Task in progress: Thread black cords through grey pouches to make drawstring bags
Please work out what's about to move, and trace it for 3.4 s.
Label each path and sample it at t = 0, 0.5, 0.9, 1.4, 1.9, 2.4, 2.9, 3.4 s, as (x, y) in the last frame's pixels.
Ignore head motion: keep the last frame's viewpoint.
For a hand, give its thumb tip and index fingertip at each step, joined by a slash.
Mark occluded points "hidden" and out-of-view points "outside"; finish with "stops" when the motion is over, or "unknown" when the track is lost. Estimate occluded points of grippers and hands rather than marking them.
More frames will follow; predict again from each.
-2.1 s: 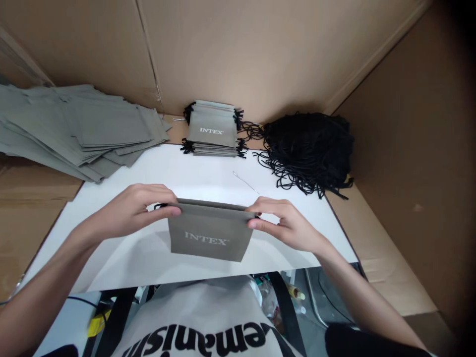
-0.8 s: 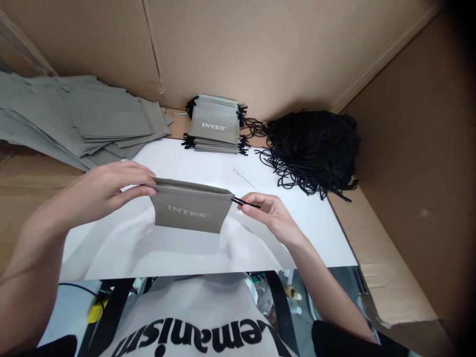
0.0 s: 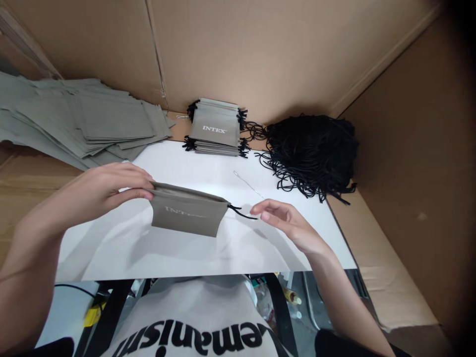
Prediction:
grey INTEX pouch with black drawstring: (187, 210) (188, 214) (180, 217) (177, 218) (187, 220) (183, 217) stops
left hand: (148, 195)/(149, 199) (151, 196)/(153, 199) (142, 195)/(144, 199) (136, 200)/(139, 200) (146, 201)/(148, 202) (141, 199)/(143, 200) (138, 200)/(140, 202) (142, 199)/(143, 201)
right hand: (259, 214)/(256, 214) (233, 214)/(234, 222) (241, 233)/(244, 239) (260, 230)/(262, 238) (230, 225)/(230, 222) (236, 215)/(237, 219) (248, 218)/(249, 221) (255, 210)/(246, 212)

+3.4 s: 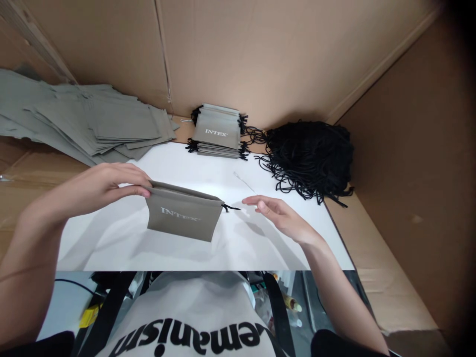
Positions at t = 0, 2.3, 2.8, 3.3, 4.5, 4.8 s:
grey INTEX pouch with black drawstring: (184, 213) (216, 163) (225, 161) (233, 153) (235, 135) (240, 133)
left hand: (147, 192)/(148, 196) (181, 113)/(156, 131) (195, 116)/(172, 136) (199, 122)/(188, 138) (207, 103)/(207, 113) (213, 102)/(215, 105)
right hand: (253, 205)/(244, 209) (291, 190)/(308, 157) unknown

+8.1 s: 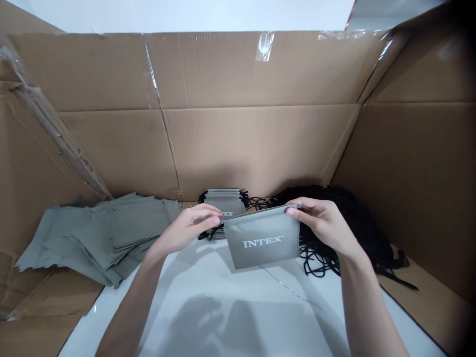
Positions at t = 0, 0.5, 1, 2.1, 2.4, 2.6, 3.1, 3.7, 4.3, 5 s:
grey INTEX pouch with black drawstring: (263, 239) (265, 233) (271, 230) (270, 231) (269, 231) (269, 232) (261, 239) (265, 236) (268, 231) (267, 232)
left hand: (220, 217)/(223, 222) (222, 223)/(220, 232) (205, 213)/(200, 221) (198, 211)/(194, 217) (197, 212)/(193, 218) (197, 212)/(193, 218) (222, 222)/(224, 230) (215, 219)/(214, 226) (199, 214)/(195, 221) (197, 212)/(192, 219)
right hand: (285, 209)/(283, 212) (290, 209)/(288, 210) (299, 207)/(297, 208) (299, 207)/(297, 209) (297, 207)/(296, 209) (297, 206)/(295, 208) (284, 210)/(283, 212) (290, 208)/(288, 209) (296, 206)/(296, 208) (296, 207)/(294, 209)

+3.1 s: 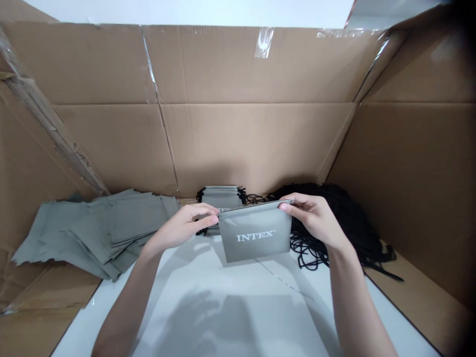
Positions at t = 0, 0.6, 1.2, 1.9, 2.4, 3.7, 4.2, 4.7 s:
grey INTEX pouch with black drawstring: (256, 233) (260, 230) (263, 226) (263, 226) (260, 226) (261, 229) (262, 227) (197, 269)
left hand: (219, 216)/(221, 224) (212, 214)/(211, 221) (197, 209)/(192, 216) (194, 207)/(190, 214) (190, 209)/(185, 216) (204, 216)/(205, 220) (195, 212)/(194, 218) (211, 219)/(214, 220)
right hand: (279, 205)/(278, 208) (285, 203)/(283, 205) (291, 202)/(290, 203) (291, 202)/(289, 204) (287, 202)/(285, 204) (287, 203)/(285, 204) (288, 202)/(286, 203) (270, 220)/(259, 218)

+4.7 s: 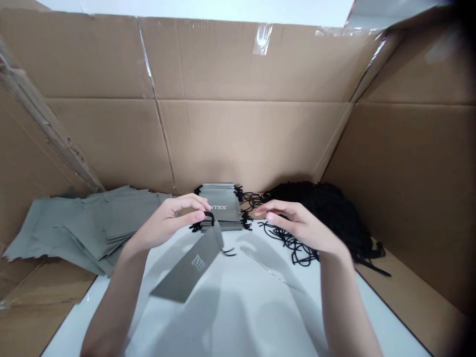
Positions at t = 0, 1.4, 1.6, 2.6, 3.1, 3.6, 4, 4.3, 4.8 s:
grey INTEX pouch with black drawstring: (192, 264) (219, 262) (222, 261) (224, 235) (220, 247) (224, 235) (231, 242) (235, 239) (231, 259)
left hand: (206, 215)/(209, 216) (220, 227)/(224, 223) (223, 229)/(225, 233) (222, 209)/(224, 212) (224, 215)/(225, 215) (223, 210)/(224, 209) (219, 213)/(223, 211) (226, 219)/(233, 221) (229, 229)/(243, 231)
right hand: (264, 216)/(254, 215) (228, 226)/(228, 234) (229, 224)/(229, 233) (231, 224)/(220, 222) (232, 219)/(226, 222) (233, 220)/(223, 221) (227, 215)/(229, 214) (231, 228)/(237, 224) (232, 240)/(243, 238)

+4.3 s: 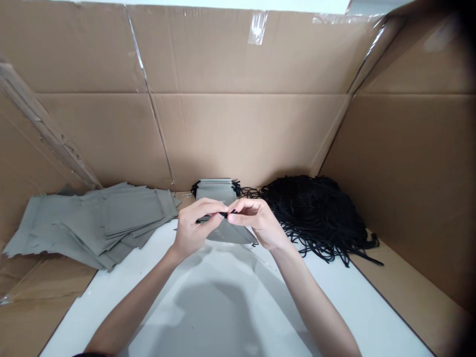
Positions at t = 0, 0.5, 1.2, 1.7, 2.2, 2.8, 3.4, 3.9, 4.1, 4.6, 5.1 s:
grey INTEX pouch with black drawstring: (229, 232) (226, 251) (222, 258) (226, 257) (225, 235) (217, 238) (213, 238) (216, 238) (218, 241) (220, 238) (240, 278)
left hand: (221, 212)/(228, 214) (224, 222)/(238, 224) (224, 232)/(238, 242) (224, 235)/(233, 239) (217, 212)/(220, 214) (219, 212)/(220, 216) (220, 208)/(221, 213) (221, 209)/(219, 209) (222, 209)/(224, 208) (222, 209)/(224, 210) (222, 210)/(223, 213)
right hand: (225, 221)/(232, 217) (227, 233)/(238, 231) (226, 254)/(230, 246) (229, 248)/(238, 239) (221, 218)/(222, 215) (225, 214)/(220, 213) (224, 212)/(223, 212) (223, 212)/(224, 212) (226, 208)/(226, 210) (224, 214)/(226, 211) (228, 223)/(231, 228)

